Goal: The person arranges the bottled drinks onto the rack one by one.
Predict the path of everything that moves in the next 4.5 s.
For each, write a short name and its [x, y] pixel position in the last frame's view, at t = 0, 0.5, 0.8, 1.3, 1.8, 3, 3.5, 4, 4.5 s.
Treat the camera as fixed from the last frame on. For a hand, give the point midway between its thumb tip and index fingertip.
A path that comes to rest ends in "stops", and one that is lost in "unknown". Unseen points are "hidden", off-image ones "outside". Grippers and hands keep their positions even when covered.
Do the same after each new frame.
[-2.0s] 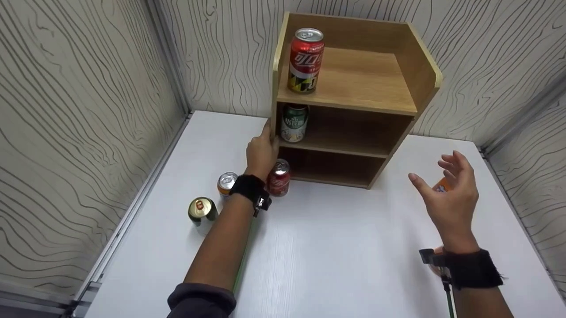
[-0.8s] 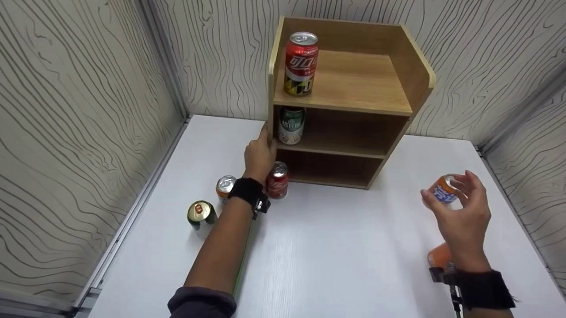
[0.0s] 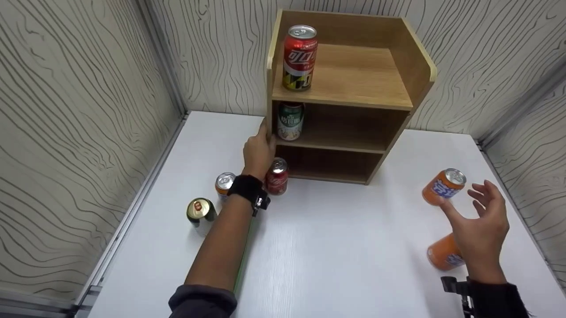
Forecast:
orange Fanta can: [447, 253] [447, 253] [447, 253] [447, 253] [447, 253] [453, 249] [453, 246] [437, 223] [411, 200]
right hand: [467, 198] [481, 209] [486, 214] [487, 228] [483, 239] [466, 253] [465, 252] [447, 229] [418, 208]

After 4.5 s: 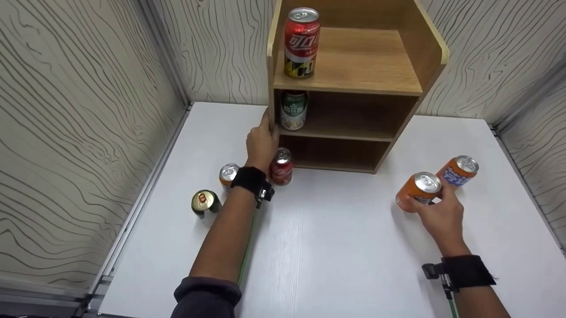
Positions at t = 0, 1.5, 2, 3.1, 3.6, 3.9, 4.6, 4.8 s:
orange Fanta can: [418, 192] [337, 163] [321, 158] [297, 149] [294, 147] stops
right hand: [427, 197] [346, 166] [329, 160] [304, 154] [299, 156] [296, 155] stops

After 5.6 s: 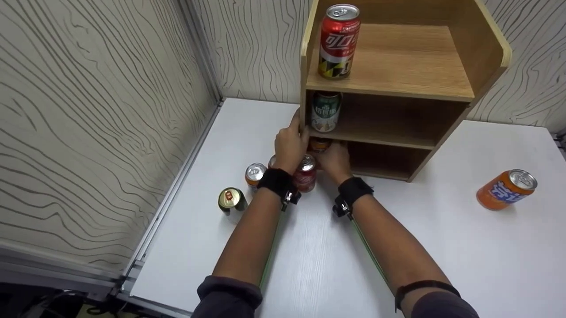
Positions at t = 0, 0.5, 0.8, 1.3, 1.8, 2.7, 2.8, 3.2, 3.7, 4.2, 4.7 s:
right hand: [324, 153] [325, 157] [327, 156] [338, 157] [342, 160] [357, 170] [358, 171] [368, 172] [387, 176] [409, 180] [436, 183]

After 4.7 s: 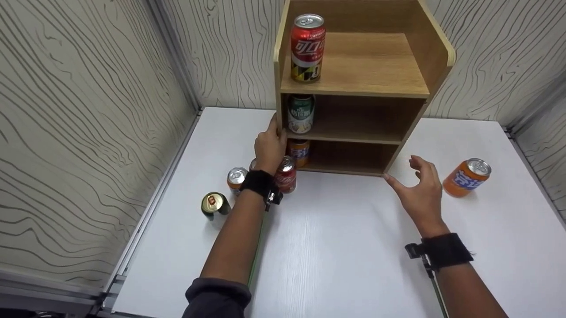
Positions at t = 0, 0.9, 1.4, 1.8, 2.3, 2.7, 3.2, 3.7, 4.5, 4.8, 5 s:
right hand: [405, 174] [441, 176] [474, 177] [496, 180] [515, 182] [511, 186] [498, 185] [489, 182] [482, 179] stops

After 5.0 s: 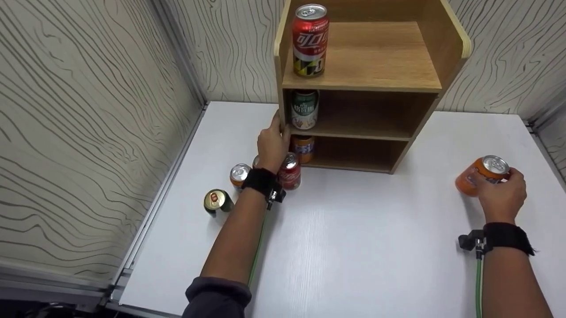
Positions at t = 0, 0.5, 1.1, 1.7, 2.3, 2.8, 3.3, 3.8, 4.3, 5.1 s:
orange Fanta can: [481, 176] [481, 176] [483, 175] [487, 171] [466, 167] [439, 163] [411, 162] [389, 160] [382, 160] [372, 160]
right hand: [496, 177] [496, 175] [497, 173] [502, 169] [481, 163] [451, 160] [420, 160] [397, 158] [390, 156] [380, 158]

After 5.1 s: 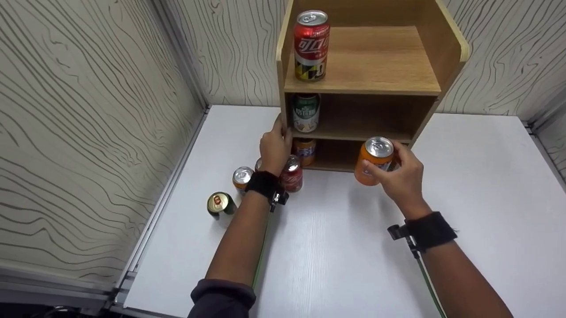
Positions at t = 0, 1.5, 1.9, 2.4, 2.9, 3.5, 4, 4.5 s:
orange Fanta can: [373, 162] [339, 165] [338, 163] [339, 161] [340, 157] stops
right hand: [381, 160] [346, 163] [346, 160] [347, 157] [348, 152] [346, 151] stops

